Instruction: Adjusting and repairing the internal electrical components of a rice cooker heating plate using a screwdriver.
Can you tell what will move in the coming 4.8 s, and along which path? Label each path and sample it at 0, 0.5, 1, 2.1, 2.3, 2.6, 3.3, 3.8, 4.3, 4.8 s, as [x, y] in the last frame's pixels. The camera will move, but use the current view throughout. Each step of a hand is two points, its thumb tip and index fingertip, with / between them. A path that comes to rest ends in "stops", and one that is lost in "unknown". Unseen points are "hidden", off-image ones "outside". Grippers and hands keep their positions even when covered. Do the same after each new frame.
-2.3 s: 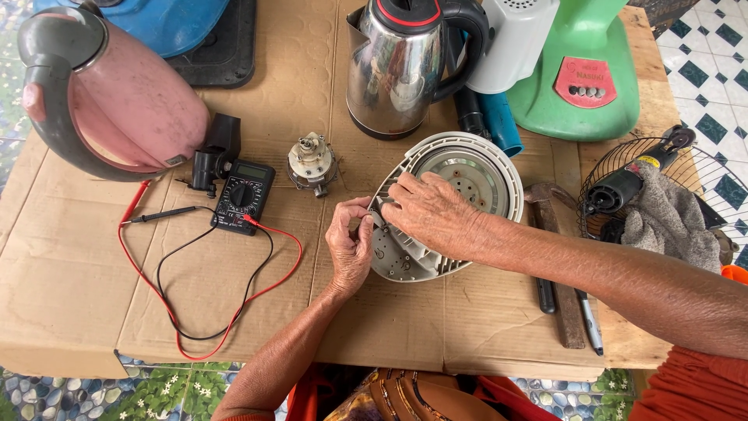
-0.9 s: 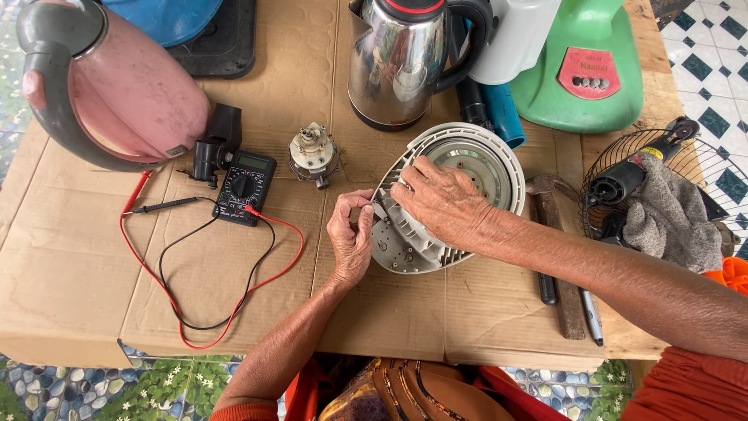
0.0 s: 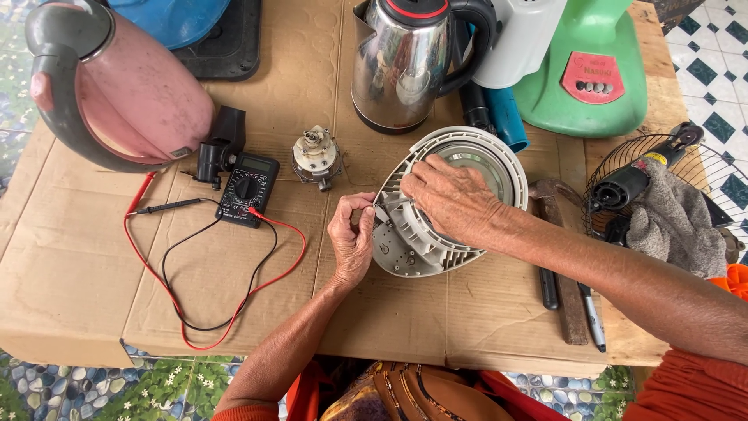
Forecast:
left hand: [369, 205]/[371, 211] [370, 207]/[372, 212] [370, 206]/[371, 211] [371, 182]/[375, 187] [375, 176]/[378, 182] [377, 177]/[380, 184] [372, 185]/[376, 191] stops
right hand: [417, 205]/[417, 198] [422, 220]/[424, 215] [421, 221]/[423, 213] [425, 213]/[422, 207] [420, 216]/[411, 210] [419, 213]/[413, 209] [414, 212]/[414, 206] [412, 214]/[414, 208] [411, 213]/[412, 207] [420, 213]/[410, 211]

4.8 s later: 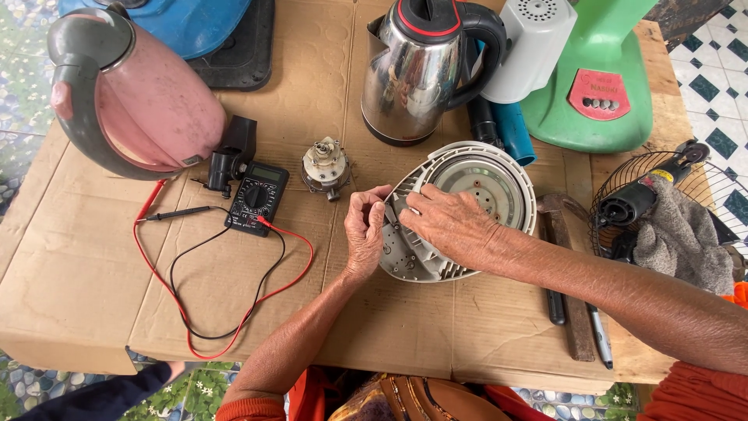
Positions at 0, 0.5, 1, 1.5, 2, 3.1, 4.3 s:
right hand: [428, 226]/[419, 223] [438, 230]/[425, 222] [425, 213]/[417, 210] [407, 210]/[402, 208] [419, 219]/[414, 216] [413, 216]/[415, 210] [414, 216]/[416, 209]

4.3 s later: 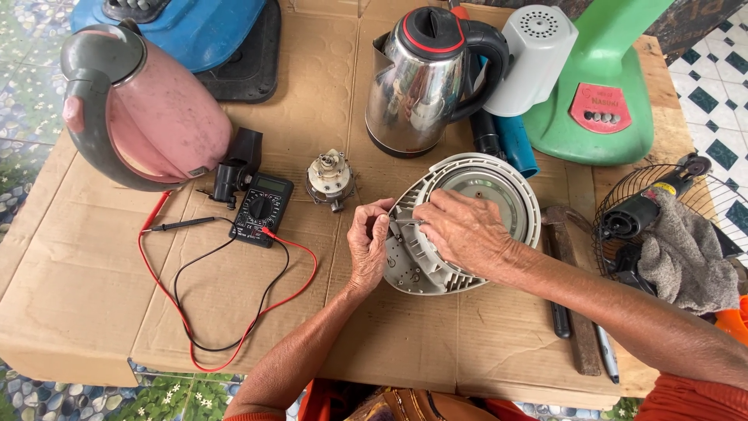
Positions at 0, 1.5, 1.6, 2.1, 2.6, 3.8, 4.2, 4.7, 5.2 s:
white rice cooker lid with metal heating plate: [462, 223] [460, 223] [459, 222] [463, 237] [468, 238] [469, 232] [458, 236] [454, 216] [457, 233]
small screwdriver with clear handle: [414, 221] [463, 198] [468, 198] [460, 228] [480, 289] [508, 303] [476, 283] [442, 290] [411, 263]
left hand: [383, 213]/[386, 217] [395, 202]/[391, 200] [401, 204]/[404, 202] [411, 273]/[411, 254] [428, 261]/[425, 250] [433, 269]/[422, 241] [416, 253]/[414, 235] [400, 246]/[401, 235] [389, 253]/[396, 253]
right hand: [420, 229]/[422, 221] [449, 214]/[452, 207] [455, 216]/[458, 211] [447, 246]/[450, 239] [461, 299]/[465, 295] [480, 307]/[486, 305] [450, 290]/[456, 286] [383, 310]/[390, 293] [405, 267]/[406, 260]

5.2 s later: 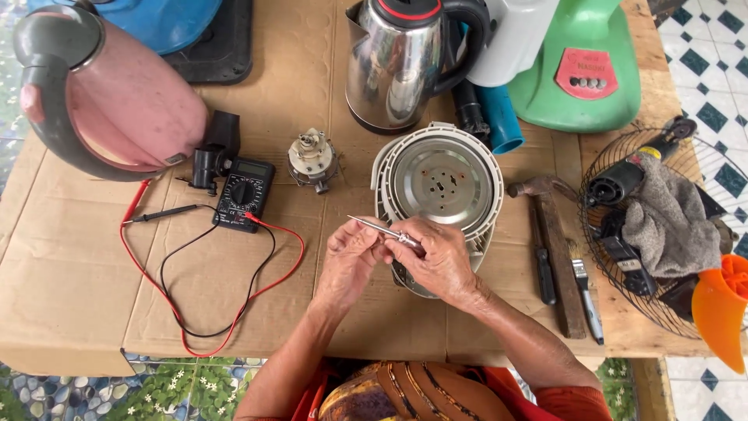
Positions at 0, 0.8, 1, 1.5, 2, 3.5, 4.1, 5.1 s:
small screwdriver with clear handle: [395, 235] [440, 226] [451, 224] [440, 251] [443, 263] [402, 265] [417, 247] [413, 250]
left hand: [373, 226]/[381, 227] [376, 236]/[374, 236] [367, 225]/[360, 224] [399, 246]/[398, 245] [401, 245]/[398, 248] [391, 269]/[388, 271] [400, 253]/[399, 253] [398, 253]/[395, 257]
right hand: [389, 239]/[389, 232] [450, 239]/[433, 233] [463, 235]/[444, 226] [458, 265]/[447, 252] [455, 271]/[447, 264] [395, 266]/[397, 266] [404, 252]/[403, 251] [403, 253]/[402, 252]

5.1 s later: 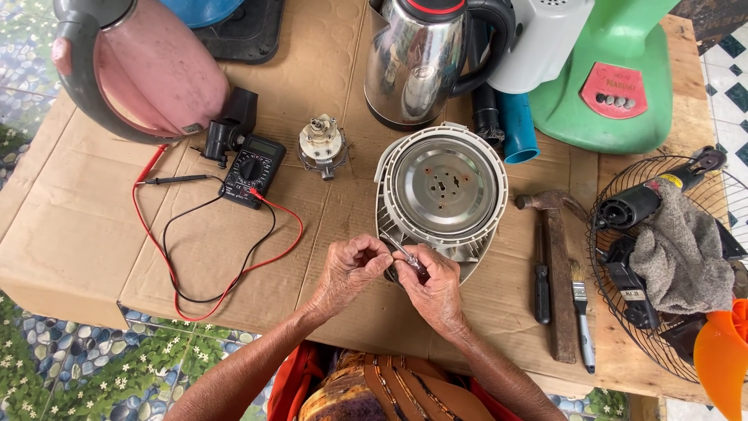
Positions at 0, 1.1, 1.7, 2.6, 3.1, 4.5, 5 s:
small screwdriver with clear handle: [407, 255] [393, 252] [416, 264] [411, 264] [416, 260] [423, 260] [426, 258]
left hand: [392, 255]/[388, 259] [387, 259]/[386, 258] [377, 257]/[379, 248] [385, 266]/[385, 266] [400, 278]/[398, 275] [399, 282]/[400, 282] [375, 263]/[368, 247]
right hand: [397, 257]/[395, 255] [392, 257]/[391, 255] [420, 276]/[418, 257] [386, 269]/[387, 268] [400, 276]/[398, 270] [403, 280]/[404, 275] [416, 261]/[416, 261]

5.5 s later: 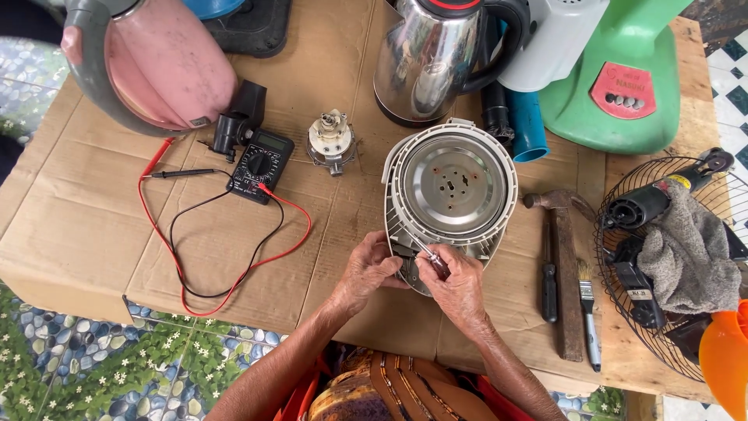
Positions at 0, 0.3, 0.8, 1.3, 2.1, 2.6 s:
left hand: [400, 258]/[395, 236] [400, 261]/[396, 239] [402, 265]/[396, 237] [401, 266]/[407, 260] [401, 267]/[403, 270] [404, 269]/[404, 272]
right hand: [422, 257]/[422, 257] [420, 259]/[420, 260] [411, 258]/[414, 258] [408, 264]/[411, 262] [410, 261]/[406, 266] [410, 266]/[413, 263]

